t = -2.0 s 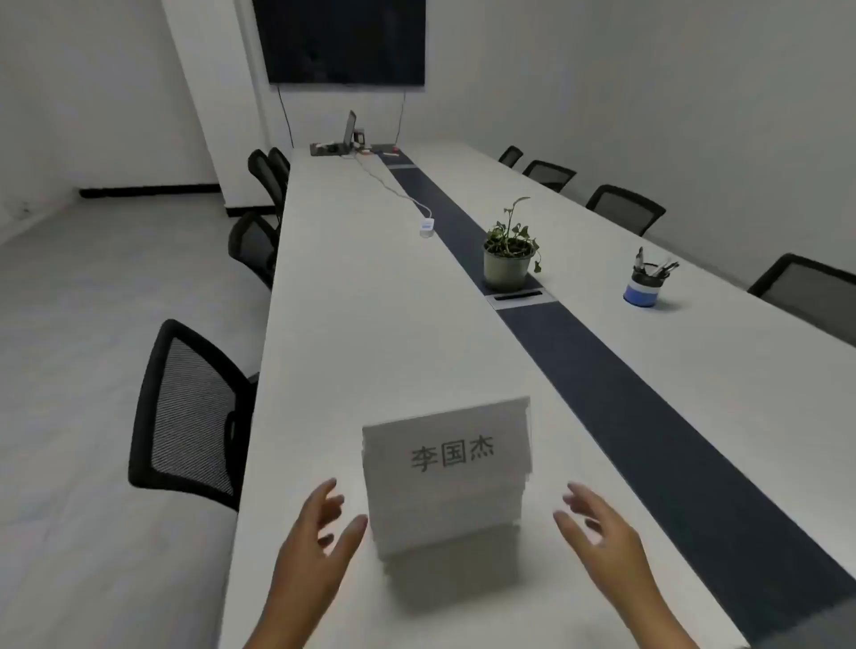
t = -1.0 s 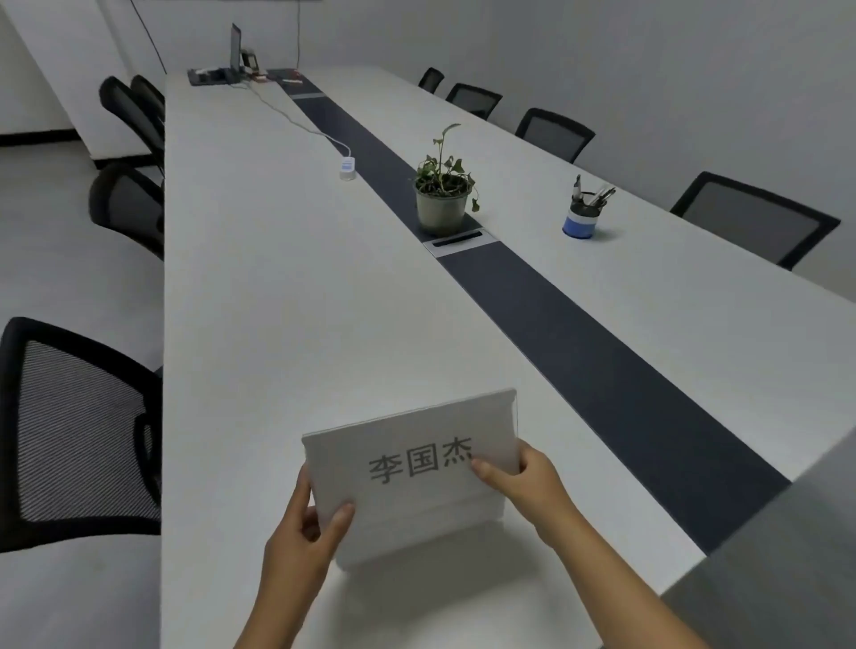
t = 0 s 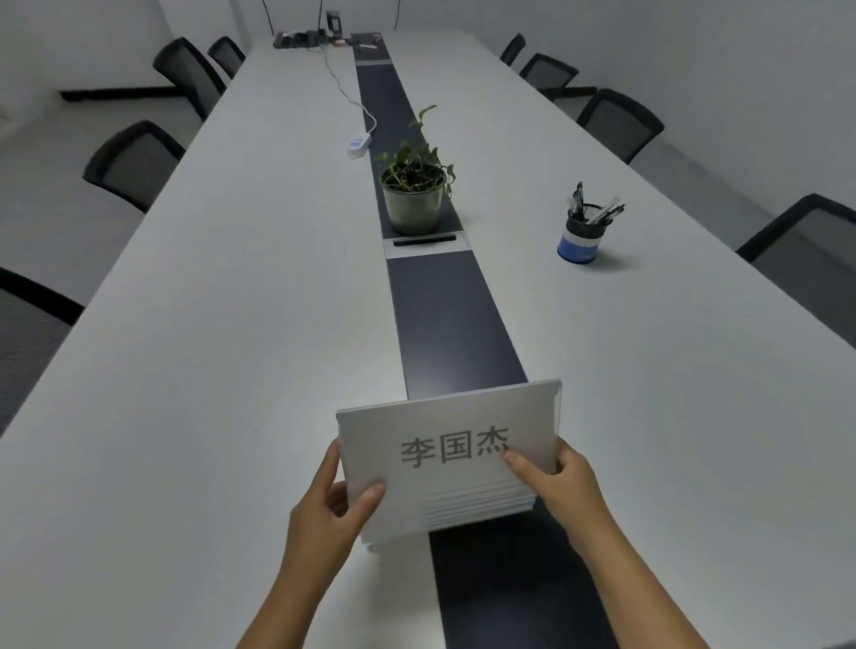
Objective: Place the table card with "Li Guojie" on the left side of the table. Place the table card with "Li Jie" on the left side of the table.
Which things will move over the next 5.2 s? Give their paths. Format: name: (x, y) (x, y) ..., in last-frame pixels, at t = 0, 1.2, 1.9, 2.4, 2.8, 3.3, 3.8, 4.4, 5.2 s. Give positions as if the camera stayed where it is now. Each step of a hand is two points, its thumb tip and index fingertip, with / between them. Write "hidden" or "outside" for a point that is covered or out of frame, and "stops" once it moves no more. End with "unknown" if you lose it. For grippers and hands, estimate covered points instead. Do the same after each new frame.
table card 李国杰 (Li Guojie): (451, 446) (559, 293) (554, 267) (498, 461) (494, 459) (492, 443) (489, 443) (489, 435) (489, 435)
stack of table cards including 张春源 (Zhang Chunyuan): (451, 468) (556, 314) (574, 308) stops
left hand: (383, 480)/(349, 422) (507, 305)/(488, 271) (495, 273)/(466, 232) (441, 471)/(417, 438) (436, 455)/(420, 425) (430, 447)/(418, 418) (426, 439)/(409, 415) (433, 442)/(402, 413) (545, 311)/(491, 293)
right hand: (501, 451)/(517, 428) (591, 303)/(599, 298) (625, 243)/(626, 221) (549, 444)/(555, 405) (550, 455)/(561, 421) (544, 422)/(554, 393) (543, 422)/(549, 397) (548, 430)/(563, 392) (599, 317)/(601, 287)

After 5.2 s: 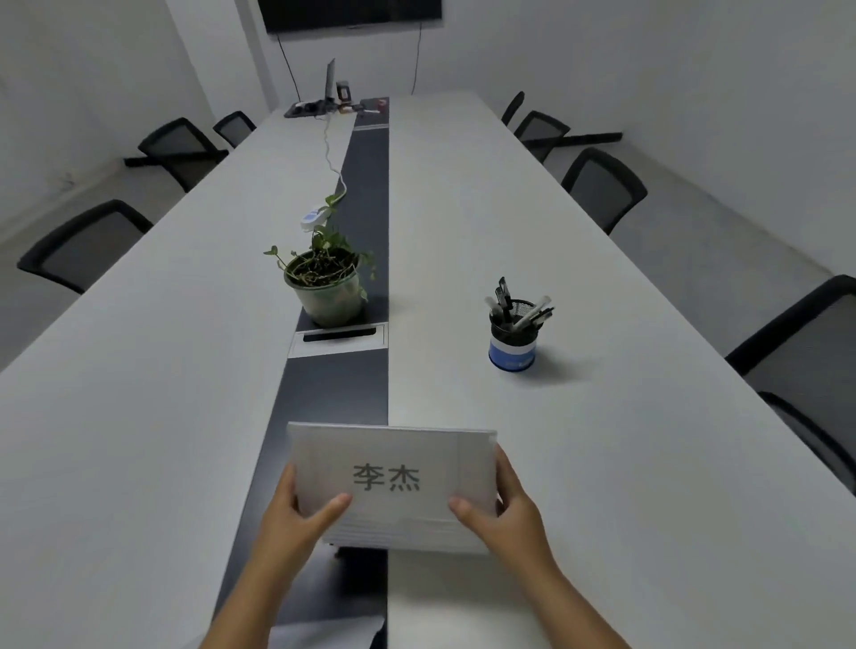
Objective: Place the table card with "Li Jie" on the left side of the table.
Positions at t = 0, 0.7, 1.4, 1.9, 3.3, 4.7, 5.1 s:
table card 李杰 (Li Jie): (392, 478) (644, 607) outside outside outside (695, 181) (618, 218)
stack of table cards including 张春源 (Zhang Chunyuan): (395, 495) (652, 629) outside outside outside (681, 207) (603, 244)
left hand: (360, 499)/(320, 451) (562, 620)/(531, 544) outside outside outside (722, 201)/(726, 209) (642, 237)/(632, 252)
right hand: (444, 508)/(481, 441) outside/(737, 581) outside outside outside (683, 174)/(658, 168) (613, 214)/(587, 203)

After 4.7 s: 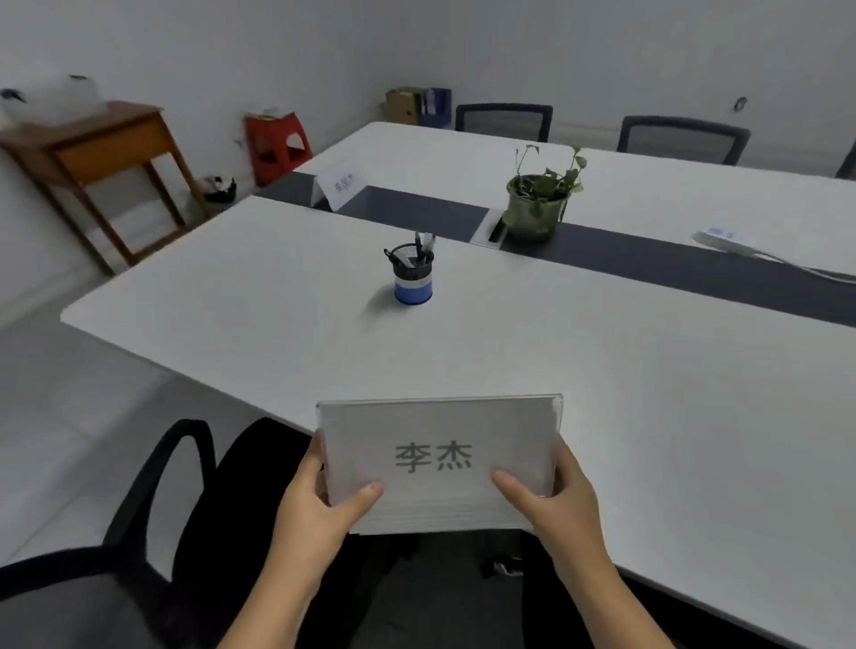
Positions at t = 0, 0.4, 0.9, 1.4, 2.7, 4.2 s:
table card 李杰 (Li Jie): (439, 456) (457, 343) (491, 276) (503, 255) (334, 283) (332, 270)
stack of table cards including 张春源 (Zhang Chunyuan): (439, 471) (476, 396) (517, 344) (520, 336) stops
left hand: (381, 489)/(349, 431) (424, 380)/(399, 335) (466, 311)/(448, 276) (473, 275)/(464, 251) (323, 306)/(311, 285) (325, 294)/(305, 280)
right hand: (486, 479)/(515, 429) (496, 389)/(528, 358) (523, 328)/(559, 313) (560, 304)/(572, 280) (382, 318)/(396, 299) (373, 304)/(389, 294)

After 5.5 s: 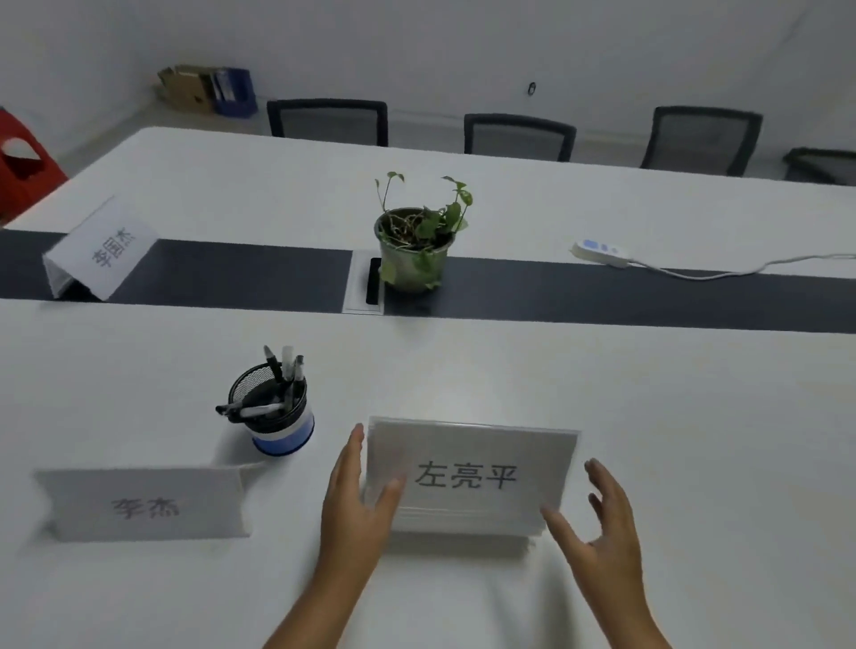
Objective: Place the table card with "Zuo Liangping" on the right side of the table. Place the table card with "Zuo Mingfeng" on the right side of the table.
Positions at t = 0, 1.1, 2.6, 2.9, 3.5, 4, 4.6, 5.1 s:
table card 左亮平 (Zuo Liangping): (468, 474) (707, 506) (674, 476) (671, 475) (672, 473) (692, 470) (705, 461) (705, 461)
table card 左铉封 (Zuo Mingfeng): hidden (428, 464) (428, 464) (428, 464) (428, 464) (428, 464) (449, 476) (451, 486)
stack of table cards including 张春源 (Zhang Chunyuan): (468, 488) (468, 488) (468, 488) (468, 488) (468, 488) (468, 488) (447, 487) (446, 496)
left hand: (410, 469)/(362, 420) (676, 459)/(652, 420) (667, 438)/(668, 424) (664, 439)/(667, 429) (668, 438)/(666, 425) (693, 451)/(675, 414) (416, 485)/(385, 434) (409, 496)/(384, 445)
right hand: (536, 507)/(577, 455) (827, 531)/(846, 500) (785, 467)/(798, 443) (788, 461)/(796, 442) (791, 456)/(799, 439) (798, 469)/(810, 453) (516, 492)/(540, 440) (515, 515)/(536, 458)

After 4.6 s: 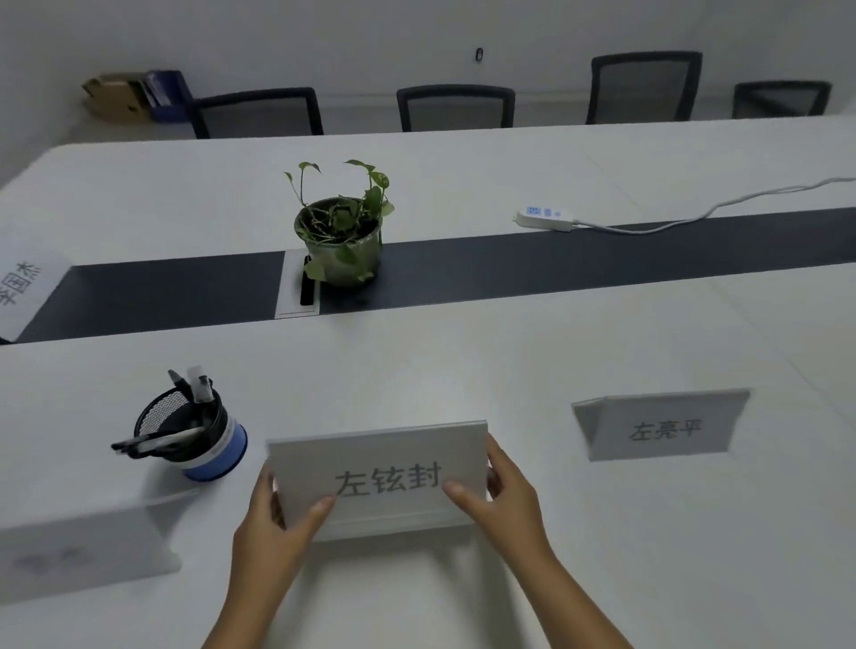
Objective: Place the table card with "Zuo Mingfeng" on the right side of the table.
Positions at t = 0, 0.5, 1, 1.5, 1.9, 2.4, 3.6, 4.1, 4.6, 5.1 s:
table card 左铉封 (Zuo Mingfeng): (381, 478) (380, 490) (750, 633) hidden hidden outside outside outside outside outside
stack of table cards including 张春源 (Zhang Chunyuan): (384, 488) (392, 494) (648, 556) outside outside outside outside outside outside outside
left hand: (335, 497)/(300, 448) (324, 511)/(299, 459) (649, 613)/(651, 529) unknown
right hand: (440, 488)/(468, 428) (431, 516)/(458, 450) outside unknown

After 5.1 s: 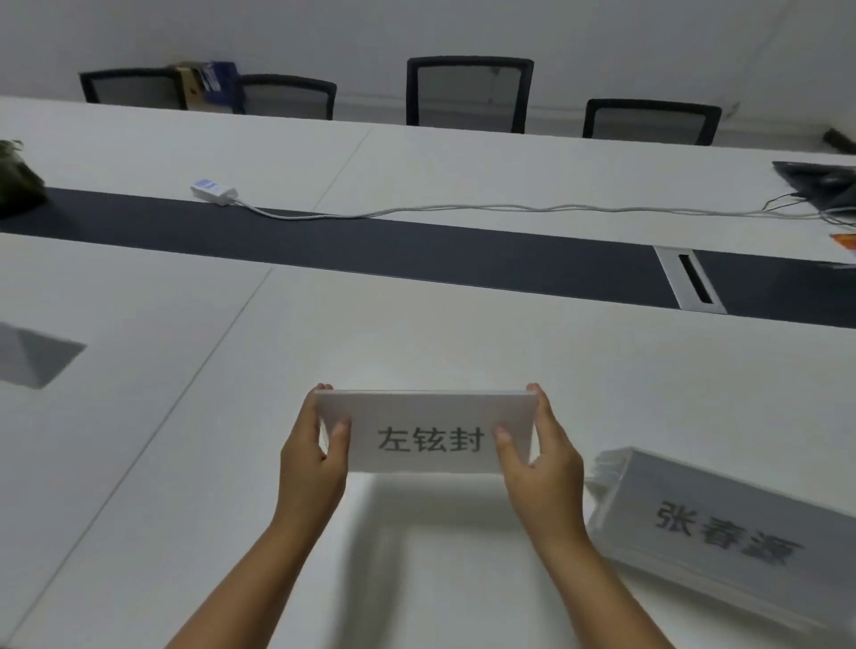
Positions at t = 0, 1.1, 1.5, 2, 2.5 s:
table card 左铉封 (Zuo Mingfeng): (428, 432) (421, 390) stops
left hand: (346, 418)/(341, 383) (354, 394)/(360, 363) (355, 402)/(363, 386) (358, 408)/(364, 388) (360, 411)/(352, 380)
right hand: (491, 427)/(520, 380) (467, 404)/(492, 383) (476, 415)/(492, 401) (480, 417)/(497, 402) (474, 419)/(504, 401)

